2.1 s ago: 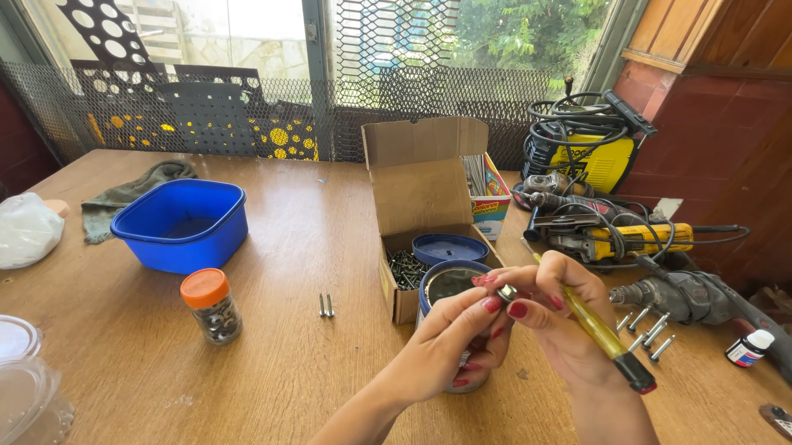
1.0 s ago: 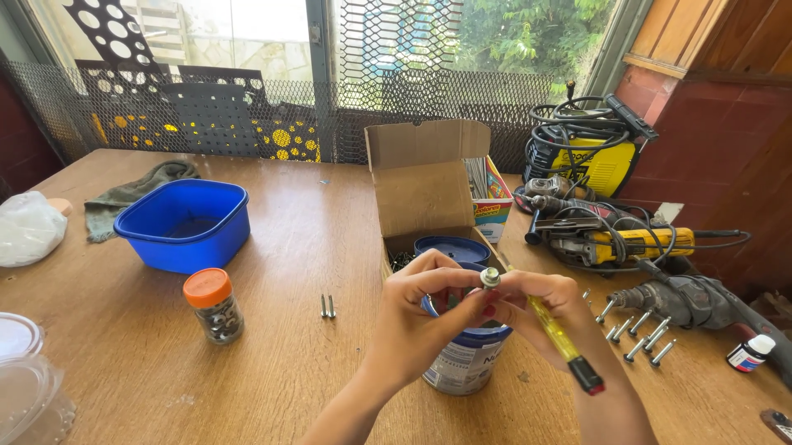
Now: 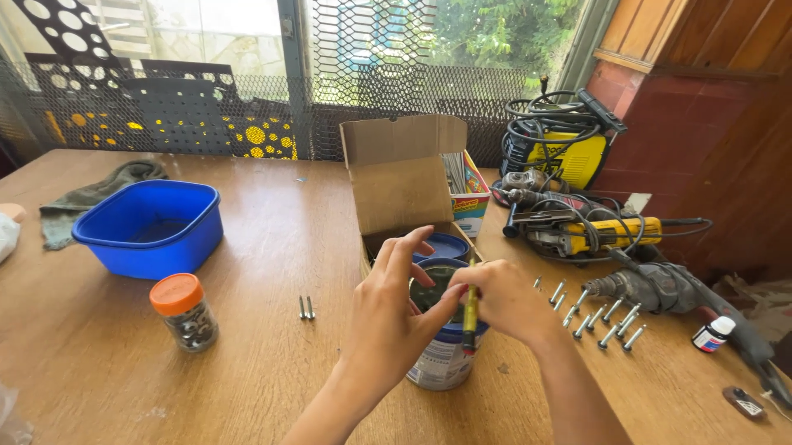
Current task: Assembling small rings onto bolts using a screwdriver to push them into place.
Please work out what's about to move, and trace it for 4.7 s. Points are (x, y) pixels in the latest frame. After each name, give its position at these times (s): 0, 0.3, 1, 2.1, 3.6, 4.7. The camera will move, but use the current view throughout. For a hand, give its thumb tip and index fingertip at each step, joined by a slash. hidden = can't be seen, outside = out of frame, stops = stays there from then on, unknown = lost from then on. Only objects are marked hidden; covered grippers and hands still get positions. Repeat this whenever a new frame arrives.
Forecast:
yellow screwdriver with black and red cap: (470, 311) (469, 321) (533, 292) (546, 272) (575, 233) (572, 251)
silver hex-head bolt with ring: hidden hidden hidden (468, 242) (442, 275) (464, 275)
left hand: (460, 288)/(433, 233) (462, 289)/(432, 233) (479, 305)/(455, 254) (460, 274)/(459, 254) (446, 263)/(459, 271) (462, 274)/(466, 291)
right hand: (474, 296)/(459, 304) (477, 305)/(462, 315) (542, 298)/(540, 283) (496, 246)/(496, 237) (524, 250)/(502, 259) (493, 266)/(484, 292)

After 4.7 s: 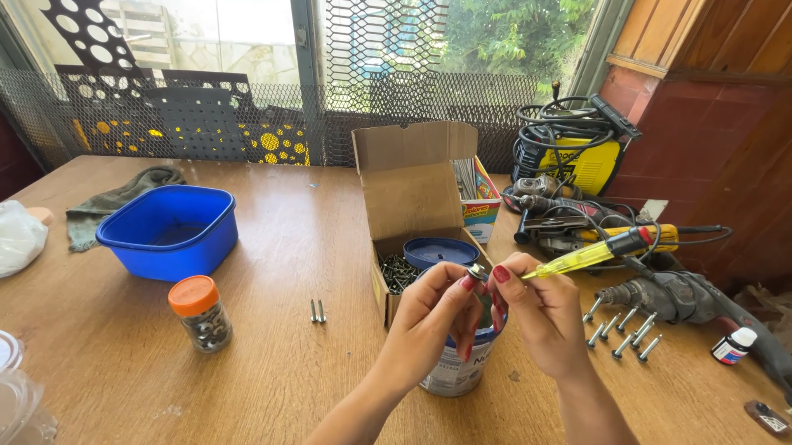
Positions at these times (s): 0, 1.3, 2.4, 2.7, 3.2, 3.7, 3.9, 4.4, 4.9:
yellow screwdriver with black and red cap: (579, 258) (576, 297) (589, 269) (590, 293) (587, 300) stops
silver hex-head bolt with ring: (471, 281) (474, 287) (461, 284) (457, 293) (462, 287) (461, 286) (463, 287) (466, 287) (471, 289)
left hand: (469, 279)/(473, 297) (475, 287)/(473, 316) (463, 273)/(465, 306) (463, 278)/(467, 305) (463, 276)/(456, 312) (462, 273)/(456, 310) (464, 274)/(457, 311) (469, 277)/(464, 312) (473, 283)/(470, 311)
right hand: (500, 272)/(492, 298) (490, 276)/(482, 275) (504, 280)/(505, 268) (504, 287)/(511, 284) (499, 292)/(509, 291) stops

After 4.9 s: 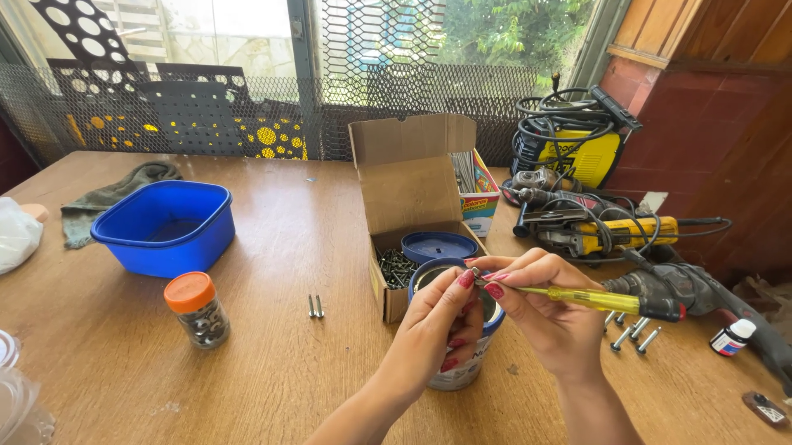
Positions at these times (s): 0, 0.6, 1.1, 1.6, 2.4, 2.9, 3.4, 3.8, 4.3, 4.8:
yellow screwdriver with black and red cap: (589, 298) (589, 298) (593, 298) (593, 301) (597, 300) (596, 301) (600, 297) (604, 299) (601, 298) (608, 299)
right hand: (493, 290)/(507, 289) (496, 294)/(504, 292) (499, 295)/(511, 291) (500, 300)/(508, 294) (503, 300)/(511, 297) (504, 303)/(512, 298) (507, 300)/(517, 296) (511, 301)/(519, 298) (508, 303)/(517, 302) (517, 304)/(524, 299)

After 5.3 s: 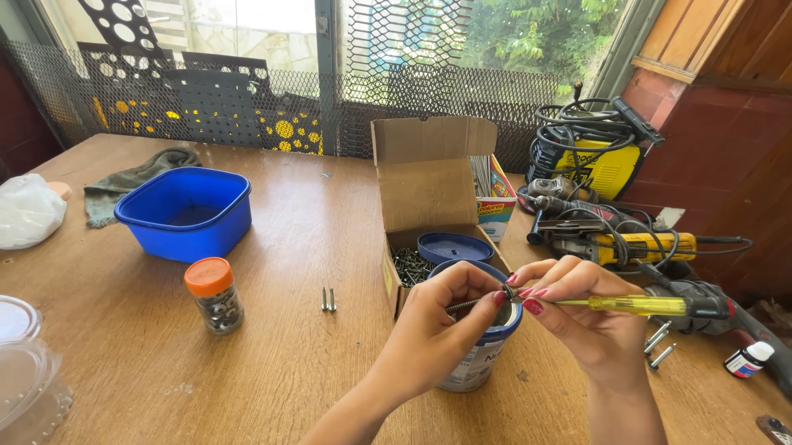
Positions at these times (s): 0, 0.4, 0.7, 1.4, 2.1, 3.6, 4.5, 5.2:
silver hex-head bolt with ring: (480, 300) (483, 302) (484, 303) (486, 309) (487, 309) (492, 304) (495, 306) (501, 302)
left hand: (500, 296)/(504, 301) (502, 305)/(499, 307) (501, 305)/(495, 309) (505, 312)/(493, 317) (504, 313)/(493, 318) (504, 311)/(505, 302) (505, 312)/(507, 300) (506, 315)/(483, 314)

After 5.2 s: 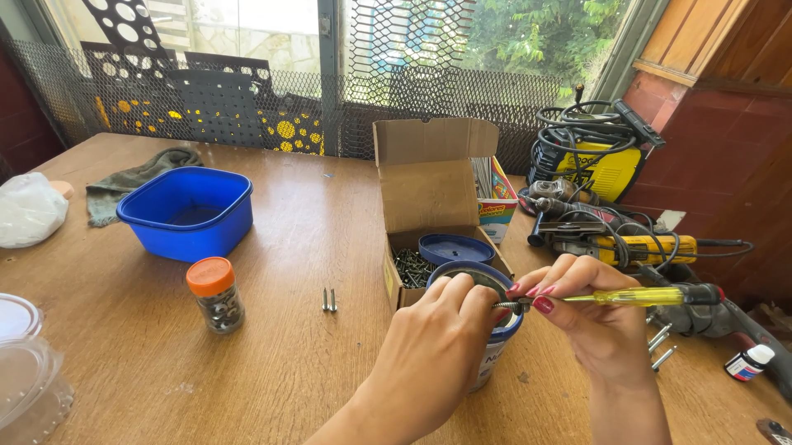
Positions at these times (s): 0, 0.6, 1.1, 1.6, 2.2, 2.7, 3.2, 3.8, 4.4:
silver hex-head bolt with ring: (502, 304) (505, 299) (507, 300) (511, 299) (506, 297) (509, 298) (509, 298) (509, 298) (518, 297)
left hand: (508, 317)/(485, 316) (506, 311)/(492, 305) (507, 312)/(498, 302) (508, 311)/(503, 300) (507, 308)/(491, 302) (505, 306)/(496, 303) (508, 310)/(497, 300) (506, 309)/(501, 297) (489, 309)/(510, 297)

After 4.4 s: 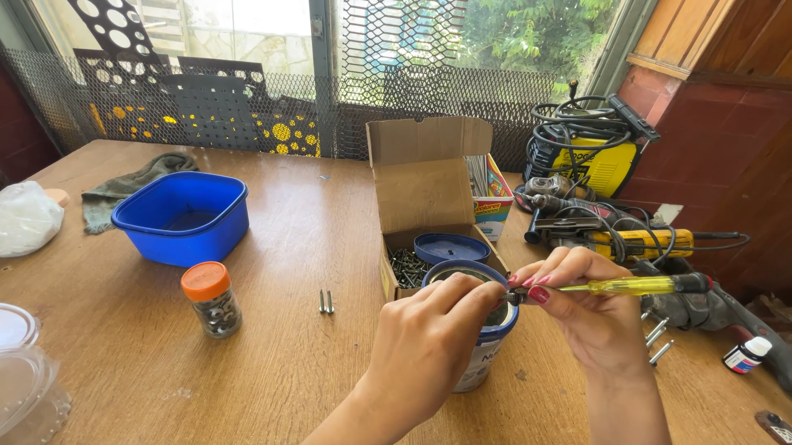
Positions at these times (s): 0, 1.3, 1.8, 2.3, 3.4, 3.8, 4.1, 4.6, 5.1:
yellow screwdriver with black and red cap: (624, 286) (622, 284) (621, 276) (591, 306) (573, 302) (536, 307) (530, 312) (531, 311) (561, 303)
silver hex-head bolt with ring: (509, 295) (512, 298) (502, 282) (506, 286) (467, 261) (475, 265) (471, 278) (472, 275) (489, 275)
left hand: (480, 308)/(501, 295) (486, 307)/(507, 296) (487, 293)/(489, 289) (494, 297)/(493, 290) (476, 271)/(469, 275) (484, 278)/(486, 278) (479, 274)/(478, 277) (488, 282)/(486, 273) (467, 269)/(448, 223)
right hand: (539, 296)/(549, 290) (537, 292)/(550, 285) (561, 259)/(527, 259) (516, 302)/(525, 262) (509, 281)/(495, 269) (480, 303)/(475, 284) (471, 305)/(466, 294) (470, 307)/(468, 296) (498, 287)/(503, 278)

